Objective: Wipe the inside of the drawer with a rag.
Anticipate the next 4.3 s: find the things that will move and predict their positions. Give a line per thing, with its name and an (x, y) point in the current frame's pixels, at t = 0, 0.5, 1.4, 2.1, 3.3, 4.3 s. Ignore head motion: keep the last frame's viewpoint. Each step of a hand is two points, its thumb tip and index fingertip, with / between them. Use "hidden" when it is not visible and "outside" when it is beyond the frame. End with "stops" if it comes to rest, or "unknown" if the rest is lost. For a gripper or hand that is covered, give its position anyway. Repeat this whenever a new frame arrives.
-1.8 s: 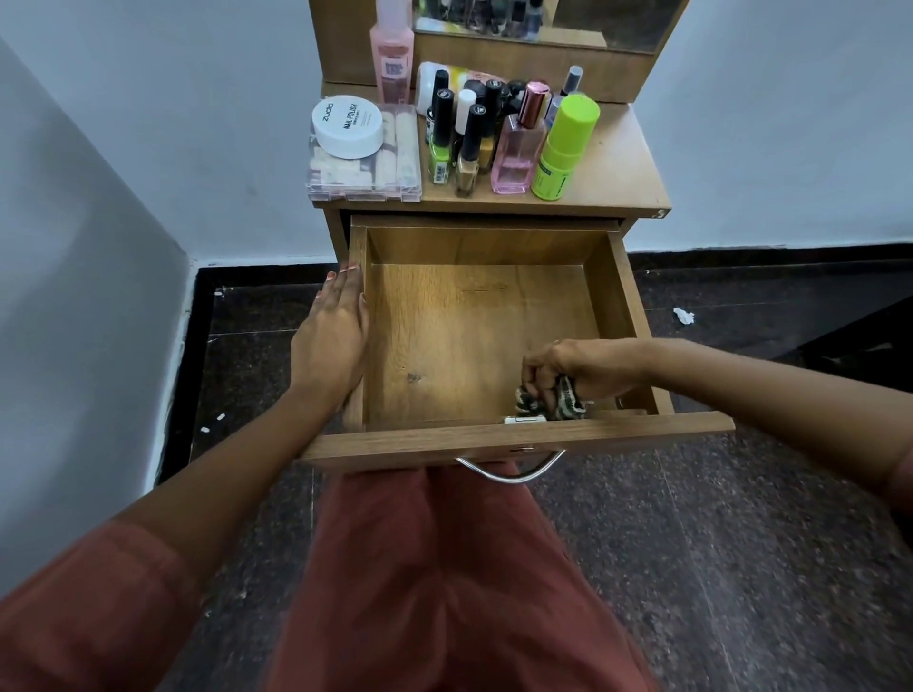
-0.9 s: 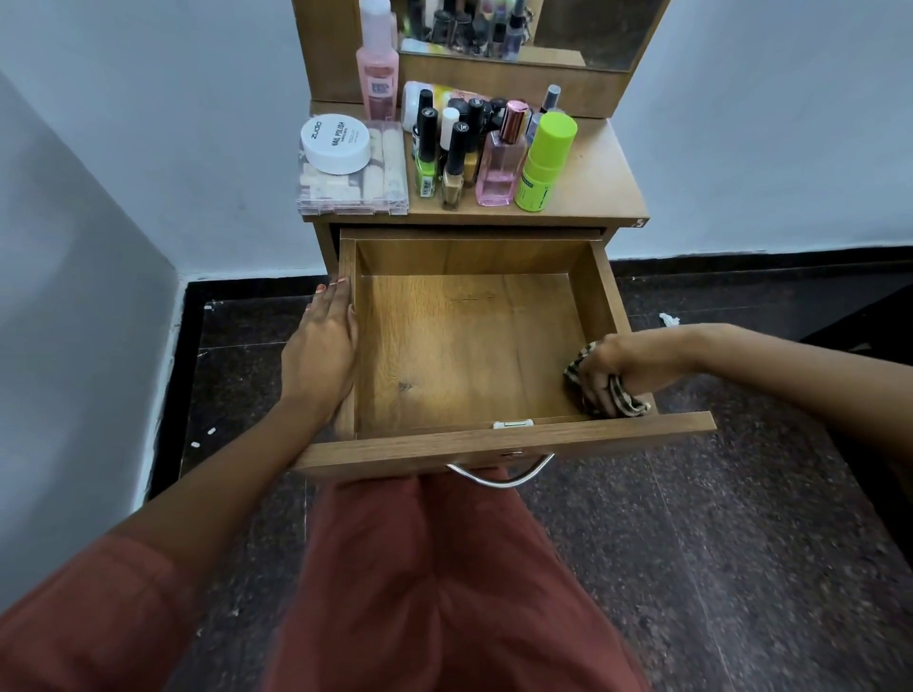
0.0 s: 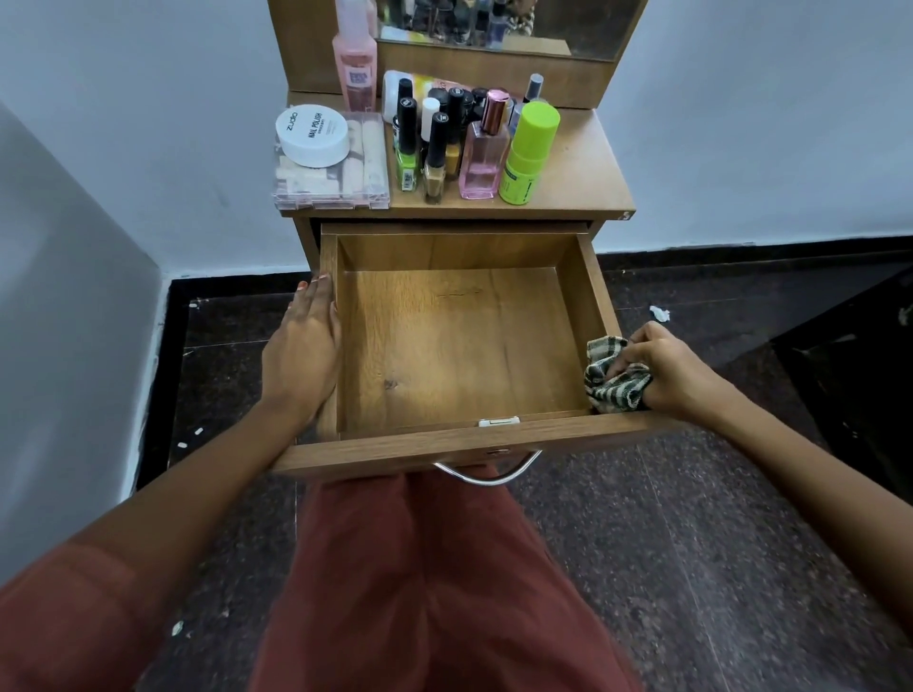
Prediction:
green checked rag: (613, 375) (601, 304) (569, 260) (565, 254) (370, 262) (349, 264)
right hand: (643, 383)/(612, 376) (606, 321)/(595, 300) (586, 274)/(572, 231) (578, 266)/(572, 235) (389, 266)/(379, 219) (358, 261)/(324, 230)

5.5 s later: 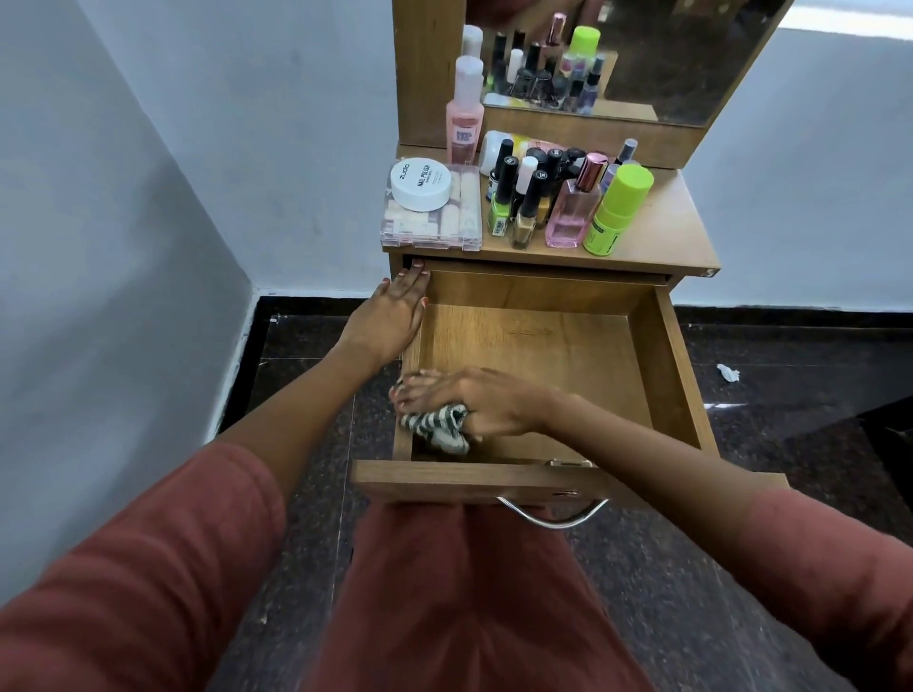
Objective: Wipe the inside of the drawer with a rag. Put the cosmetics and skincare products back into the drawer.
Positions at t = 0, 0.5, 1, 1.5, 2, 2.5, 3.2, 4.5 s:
green checked rag: (437, 425) (446, 443) (437, 436) (550, 365) (595, 353) (597, 334) (699, 242) (672, 208)
left hand: (422, 298)/(424, 264) (422, 297)/(424, 263) (424, 298)/(422, 265) (528, 330)/(519, 322) (527, 309)/(544, 334) (553, 294)/(611, 303) (701, 284)/(680, 206) (665, 281)/(674, 245)
right hand: (447, 416)/(400, 401) (457, 443)/(411, 448) (439, 433)/(405, 437) (547, 334)/(536, 325) (627, 328)/(610, 318) (666, 295)/(654, 265) (720, 231)/(732, 226) (697, 229)/(690, 220)

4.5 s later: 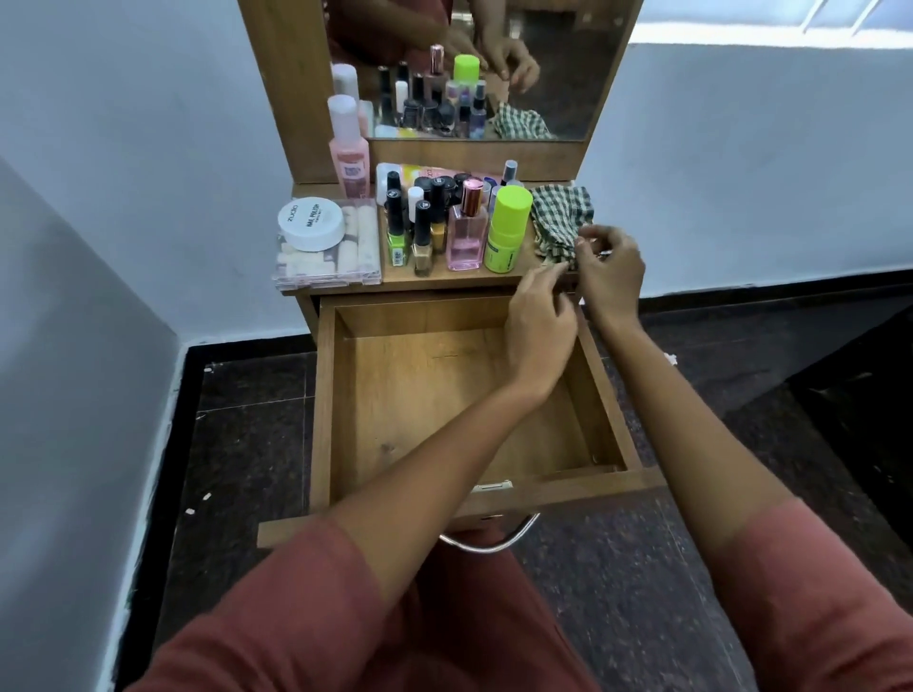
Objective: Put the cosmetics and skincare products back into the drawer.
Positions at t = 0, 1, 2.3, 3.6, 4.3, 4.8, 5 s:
clear plastic box: (330, 251) (332, 248) (402, 389) (396, 381) stops
round white jar: (311, 223) (313, 223) (388, 371) (369, 362) (371, 350) (366, 337) (364, 338)
left hand: (555, 293)/(560, 257) (303, 208)/(306, 228) (375, 367)/(365, 369) (369, 410)/(384, 345) (365, 377)/(377, 362) (360, 362)/(370, 336) (363, 357)/(377, 338)
right hand: (582, 238)/(578, 230) (362, 262)/(382, 263) (437, 402)/(450, 397) (415, 396)/(424, 398) (405, 368)/(395, 360) (407, 357)/(388, 337) (417, 355)/(401, 338)

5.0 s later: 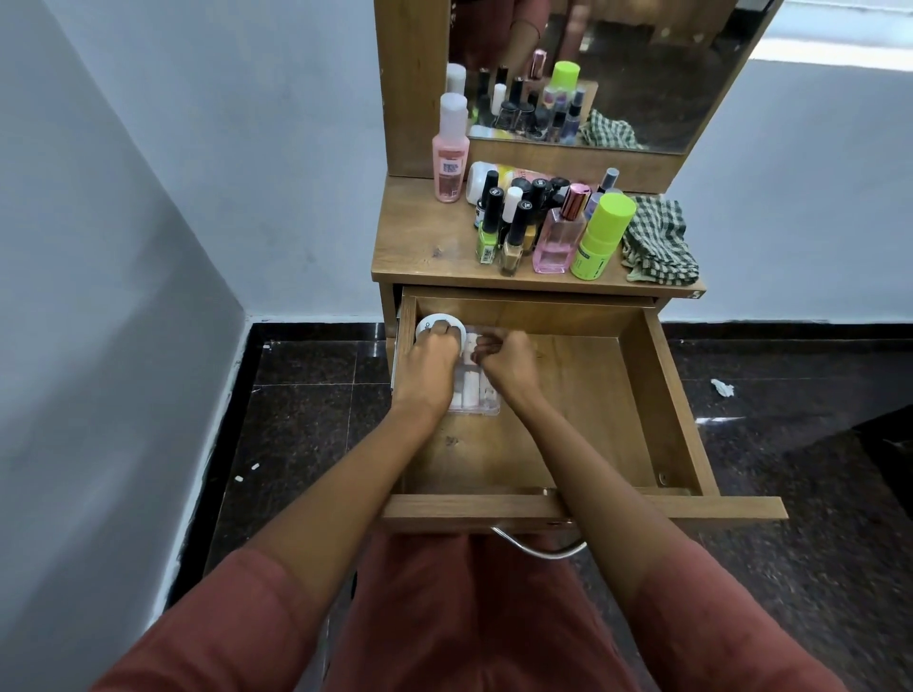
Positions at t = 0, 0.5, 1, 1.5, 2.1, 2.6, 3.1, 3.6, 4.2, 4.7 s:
pink perfume bottle: (559, 235) (570, 220) (578, 229) (587, 314) (584, 337) (597, 325) (594, 327) (589, 336) stops
lime green bottle: (603, 237) (602, 236) (606, 237) (622, 315) (622, 333) (623, 328) (625, 328) (634, 323) (646, 315) (646, 315)
green nail polish: (489, 230) (489, 230) (489, 230) (489, 230) (489, 230) (489, 230) (489, 230) (489, 230) (491, 233) (528, 291)
beige nail polish: (514, 241) (514, 241) (514, 241) (514, 241) (514, 241) (514, 241) (514, 241) (514, 241) (517, 245) (558, 302)
left hand: (441, 349)/(454, 332) (570, 250)/(559, 189) (572, 237)/(573, 212) (587, 312)/(593, 296) (575, 344)/(574, 315) (577, 340)/(582, 305) (568, 342)/(571, 331) (550, 297)/(558, 289) (496, 212)/(496, 188) (535, 272)/(532, 247)
right hand: (491, 354)/(475, 336) (615, 233)/(656, 211) (597, 234)/(631, 206) (610, 319)/(633, 271) (643, 342)/(644, 311) (645, 339)/(648, 299) (641, 341)/(648, 301) (608, 290)/(604, 274) (524, 225)/(517, 208) (574, 277)/(566, 254)

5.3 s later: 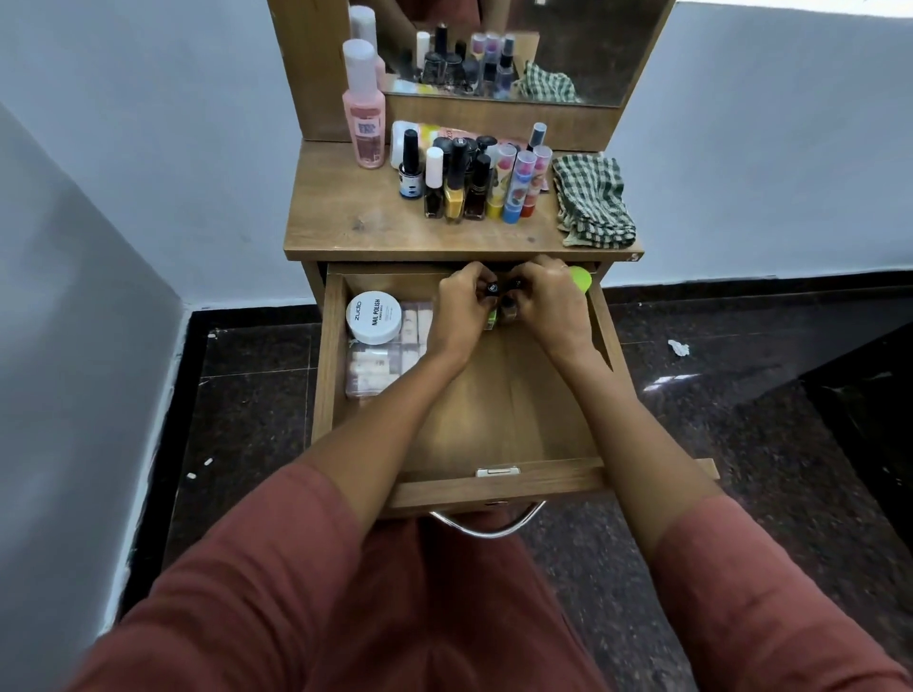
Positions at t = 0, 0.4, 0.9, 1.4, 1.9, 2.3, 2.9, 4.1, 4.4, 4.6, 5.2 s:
white-capped dark nail polish: (434, 183) (434, 183) (434, 183) (437, 172) (443, 213) (458, 286) (462, 302) stops
mustard yellow nail polish: (455, 190) (455, 190) (455, 190) (454, 191) (462, 226) (476, 294) (477, 308) stops
blue lip balm tube: (518, 187) (518, 187) (518, 187) (518, 187) (518, 187) (518, 187) (518, 187) (531, 169) (538, 176) (540, 187) (558, 315)
red and pink lip balm tube: (535, 183) (535, 183) (535, 183) (535, 183) (535, 183) (535, 183) (535, 183) (535, 187) (548, 180) (548, 202) (576, 312)
left hand: (488, 301)/(492, 283) (490, 298)/(494, 273) (469, 247)/(475, 236) (430, 156)/(439, 130) (444, 196)/(448, 173) (456, 273)/(460, 251) (457, 294)/(465, 283) (563, 135)/(561, 92) (530, 170)/(527, 158) (538, 186)/(539, 174) (566, 298)/(568, 288)
right hand: (520, 290)/(513, 275) (526, 297)/(519, 286) (508, 230)/(501, 223) (463, 154)/(447, 128) (482, 193)/(464, 177) (495, 262)/(482, 242) (494, 285)/(485, 274) (536, 158)/(553, 156) (561, 168)/(551, 153) (566, 185)/(557, 167) (589, 294)/(585, 272)

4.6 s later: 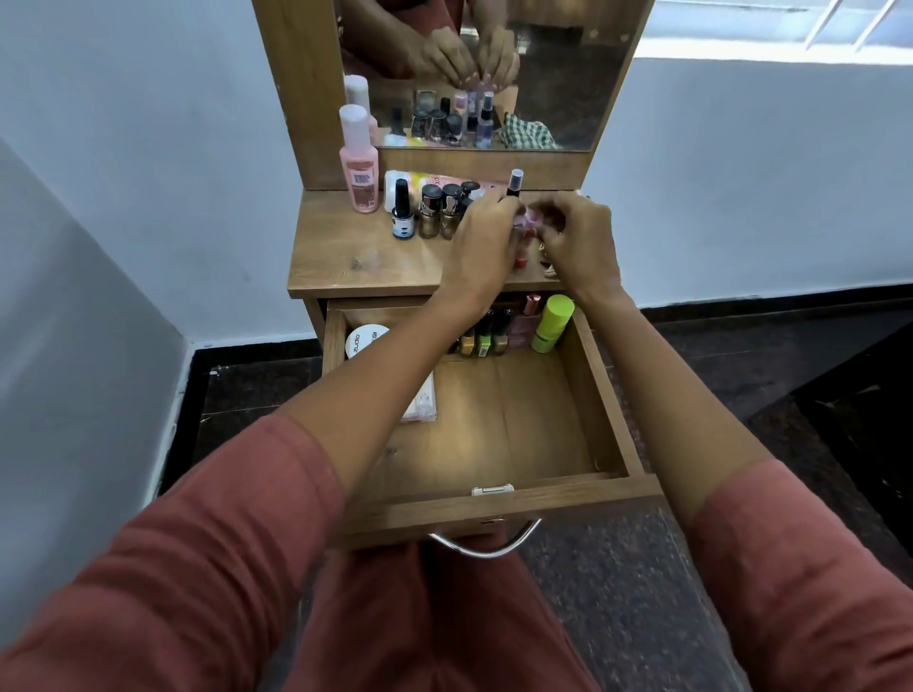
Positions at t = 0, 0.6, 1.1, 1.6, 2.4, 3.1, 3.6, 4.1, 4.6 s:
blue lip balm tube: (519, 225) (543, 340) (549, 343) (545, 348) (545, 348) (545, 348) (545, 348) hidden hidden
red and pink lip balm tube: (526, 238) (560, 337) (565, 343) (562, 345) (562, 345) (562, 345) hidden hidden hidden
dark brown nail polish: (464, 227) (464, 227) (464, 227) (464, 227) (468, 223) (502, 290) (518, 340) (520, 346) (513, 351)
yellow lip balm tube: (484, 220) (484, 220) (484, 220) (484, 220) (484, 222) (525, 290) (532, 344) (534, 350) (532, 352)
left hand: (518, 224)/(518, 213) (551, 324)/(551, 314) (550, 334)/(558, 326) (544, 329)/(550, 312) (462, 216)/(473, 190) (500, 271)/(511, 254) (510, 330)/(522, 317) (514, 340)/(528, 331) (490, 298)/(498, 290)
right hand: (543, 222)/(534, 207) (571, 319)/(567, 299) (574, 339)/(572, 329) (586, 318)/(575, 303) (494, 208)/(488, 185) (530, 262)/(527, 241) (540, 326)/(532, 316) (548, 335)/(536, 321) (525, 296)/(520, 287)

